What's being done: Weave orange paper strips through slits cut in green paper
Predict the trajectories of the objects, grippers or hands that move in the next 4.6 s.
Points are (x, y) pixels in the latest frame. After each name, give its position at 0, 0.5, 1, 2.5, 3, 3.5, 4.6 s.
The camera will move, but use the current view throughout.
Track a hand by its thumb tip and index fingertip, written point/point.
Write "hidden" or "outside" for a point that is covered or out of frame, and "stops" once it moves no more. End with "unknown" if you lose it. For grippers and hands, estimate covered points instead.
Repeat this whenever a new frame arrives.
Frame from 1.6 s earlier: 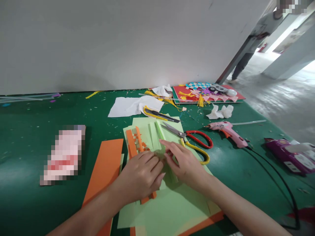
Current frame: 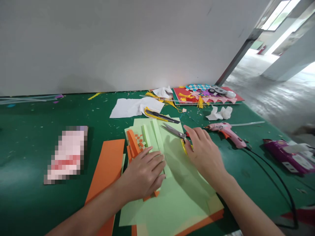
red and yellow scissors: (183, 136) (188, 140) (187, 141) (169, 102) stops
yellow utility knife: (160, 116) (160, 116) (160, 116) (151, 114) (175, 100) (181, 144) (203, 165)
left hand: (163, 173)/(167, 165) (163, 174)/(167, 166) (164, 175)/(166, 167) (164, 176)/(165, 168) (165, 176)/(164, 170) (165, 176)/(166, 168) (165, 180)/(169, 172)
right hand: (187, 141)/(183, 129) (189, 157)/(190, 148) (194, 152)/(191, 152) (152, 118)/(152, 114) (176, 111)/(171, 101) (190, 151)/(179, 153) (204, 169)/(198, 159)

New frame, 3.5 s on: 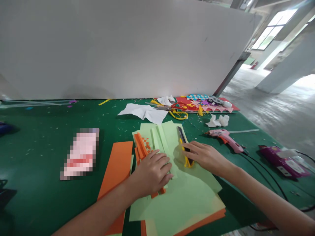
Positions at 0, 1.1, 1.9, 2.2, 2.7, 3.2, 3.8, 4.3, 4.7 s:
yellow utility knife: (185, 147) (206, 165) (202, 183) (202, 183) (198, 191) (199, 193) (198, 186) (194, 178) (198, 186)
left hand: (171, 173)/(172, 167) (172, 176)/(175, 171) (173, 173)/(177, 166) (172, 173)/(177, 167) (173, 173)/(175, 166) (173, 173)/(175, 167) (174, 174)/(175, 167) (174, 174)/(176, 167) (178, 179)/(179, 173)
right hand: (193, 153)/(183, 155) (207, 169)/(201, 160) (207, 187)/(197, 173) (207, 188)/(197, 173) (206, 198)/(193, 182) (204, 200)/(192, 183) (203, 190)/(191, 176) (198, 182)/(188, 169) (202, 191)/(192, 176)

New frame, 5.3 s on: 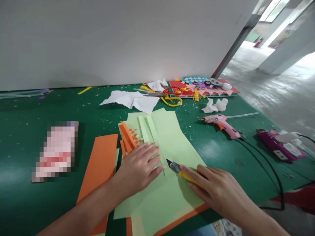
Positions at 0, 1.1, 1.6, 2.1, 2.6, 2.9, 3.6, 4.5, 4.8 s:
yellow utility knife: (189, 178) (182, 163) (186, 175) (185, 174) (186, 175) (186, 172) (185, 161) (203, 176) (203, 176)
orange paper strip: (130, 149) (130, 149) (116, 155) (107, 160) stops
light green paper strip: (156, 142) (157, 144) (160, 154) stops
left hand: (163, 167)/(162, 157) (165, 171)/(162, 161) (169, 177)/(166, 169) (162, 164)/(167, 165) (164, 167)/(161, 161) stops
right hand: (192, 181)/(182, 168) (184, 167)/(176, 155) (188, 179)/(179, 165) (189, 180)/(179, 166) (189, 180)/(179, 165) (188, 176)/(179, 163) (189, 166)/(181, 154) (212, 183)/(193, 175) (213, 182)/(193, 175)

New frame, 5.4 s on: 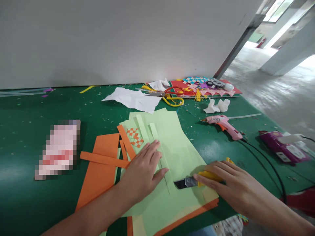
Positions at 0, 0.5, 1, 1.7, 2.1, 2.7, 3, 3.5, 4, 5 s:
yellow utility knife: (204, 176) (203, 177) (202, 173) (202, 173) (202, 173) (201, 172) (198, 169) (190, 164) (183, 162) (179, 160)
left hand: (167, 168)/(162, 160) (167, 167)/(162, 160) (166, 167)/(162, 162) (167, 167)/(162, 161) (167, 167)/(162, 162) (164, 165)/(161, 161) stops
right hand: (215, 184)/(195, 176) (213, 183)/(193, 176) (212, 179)/(193, 173) (212, 179)/(193, 173) (212, 179)/(192, 173) (211, 179)/(192, 172) (205, 175)/(188, 168) (193, 171)/(180, 162) (186, 168)/(176, 157) (180, 163)/(172, 152)

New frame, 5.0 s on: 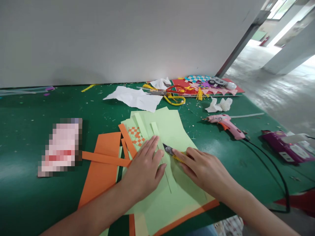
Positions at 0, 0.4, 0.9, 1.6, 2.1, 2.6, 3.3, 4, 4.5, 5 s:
yellow utility knife: (180, 159) (177, 150) (179, 155) (180, 155) (176, 146) (172, 141) (170, 136) (182, 133) (184, 136) (184, 136)
orange paper strip: (110, 160) (110, 160) (110, 160) (110, 160) (110, 160) (110, 160) (110, 160) (110, 160) (113, 163) (117, 157)
light green paper strip: (163, 155) (163, 155) (164, 162) (164, 167) stops
light green paper strip: (147, 139) (147, 139) (147, 139) (147, 139) (147, 139) (147, 139) (147, 139) (147, 139) (144, 146) (147, 142)
left hand: (164, 163)/(163, 156) (164, 164)/(163, 157) (169, 166)/(163, 157) (165, 158)/(162, 144) (165, 158)/(162, 145) (165, 158)/(162, 146) (165, 159)/(162, 145) (167, 175)/(167, 171) (176, 210)/(158, 206) (155, 168)/(151, 176)
right hand: (182, 162)/(174, 150) (179, 155)/(171, 144) (180, 159)/(172, 148) (181, 159)/(172, 148) (176, 151)/(169, 140) (173, 145)/(166, 135) (172, 140)/(166, 131) (177, 137)/(174, 130) (153, 169)/(151, 155) (165, 147)/(164, 152)

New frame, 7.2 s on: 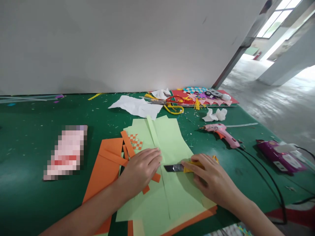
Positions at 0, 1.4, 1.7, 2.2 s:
yellow utility knife: (190, 166) (185, 178) (184, 173) (183, 167)
right hand: (198, 172)/(182, 163) (193, 187)/(178, 174) (191, 181)/(176, 168) (188, 176)/(175, 164)

